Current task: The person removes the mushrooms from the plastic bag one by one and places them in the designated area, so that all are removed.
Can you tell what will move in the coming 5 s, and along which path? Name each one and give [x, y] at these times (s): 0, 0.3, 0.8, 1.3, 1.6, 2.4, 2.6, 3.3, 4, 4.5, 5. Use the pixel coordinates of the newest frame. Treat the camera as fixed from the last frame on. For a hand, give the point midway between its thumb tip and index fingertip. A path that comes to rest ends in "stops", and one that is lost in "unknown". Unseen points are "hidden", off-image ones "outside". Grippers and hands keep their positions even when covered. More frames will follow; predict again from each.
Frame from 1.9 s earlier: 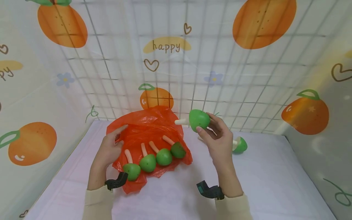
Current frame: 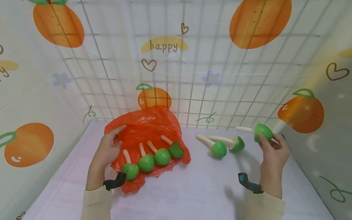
green-capped toy mushroom: [262, 133] [262, 138] [257, 144] [254, 146] [253, 147] stops
right hand: [271, 132] [273, 138] [267, 143] [266, 144] [264, 146] [266, 145] [268, 144] [268, 131] [248, 121] [221, 121] [197, 127]

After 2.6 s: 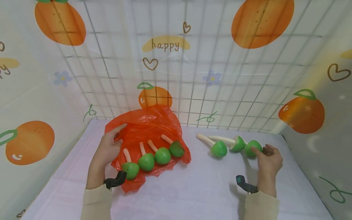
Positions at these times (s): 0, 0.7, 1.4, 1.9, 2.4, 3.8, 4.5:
right hand: [268, 144] [269, 131] [249, 121] [222, 121] [198, 127] [172, 148] [172, 152]

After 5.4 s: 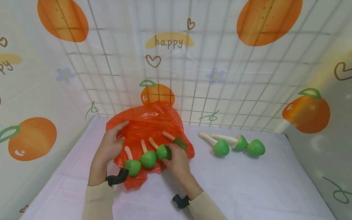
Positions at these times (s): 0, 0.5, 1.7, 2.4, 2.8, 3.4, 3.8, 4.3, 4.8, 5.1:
green-capped toy mushroom: [163, 152] [163, 152] [164, 145] [170, 141] [178, 138] [203, 129] [221, 127] [233, 132] [240, 138] [242, 140]
right hand: [175, 150] [175, 150] [177, 142] [183, 139] [191, 135] [216, 127] [233, 125] [246, 129] [253, 134] [254, 137]

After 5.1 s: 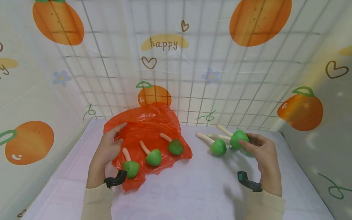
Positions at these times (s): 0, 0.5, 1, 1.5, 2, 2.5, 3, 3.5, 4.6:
green-capped toy mushroom: [239, 139] [239, 142] [239, 145] [239, 148] [237, 152] [235, 153] [237, 154] stops
right hand: [250, 136] [251, 139] [251, 142] [250, 146] [249, 149] [246, 150] [249, 147] [250, 135] [209, 127]

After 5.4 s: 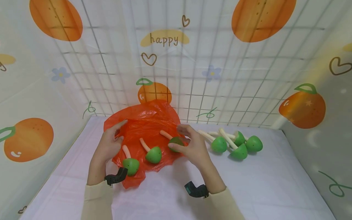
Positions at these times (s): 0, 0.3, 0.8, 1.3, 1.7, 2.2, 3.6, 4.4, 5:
green-capped toy mushroom: [153, 155] [153, 155] [153, 155] [153, 154] [153, 154] [153, 154] [159, 145] [187, 131] [200, 132]
right hand: [184, 134] [173, 140] [167, 147] [167, 151] [167, 151] [167, 151] [173, 142] [201, 129] [214, 130]

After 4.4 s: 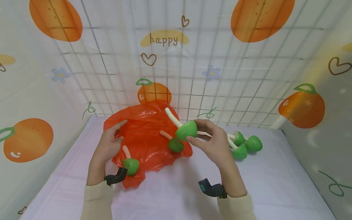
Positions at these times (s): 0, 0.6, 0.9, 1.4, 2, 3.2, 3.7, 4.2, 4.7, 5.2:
green-capped toy mushroom: [186, 131] [200, 132] [200, 135] [200, 139] [200, 141] [200, 146] stops
right hand: [200, 129] [213, 129] [213, 133] [214, 136] [213, 139] [212, 143] [214, 134] [199, 130] [178, 138] [161, 147]

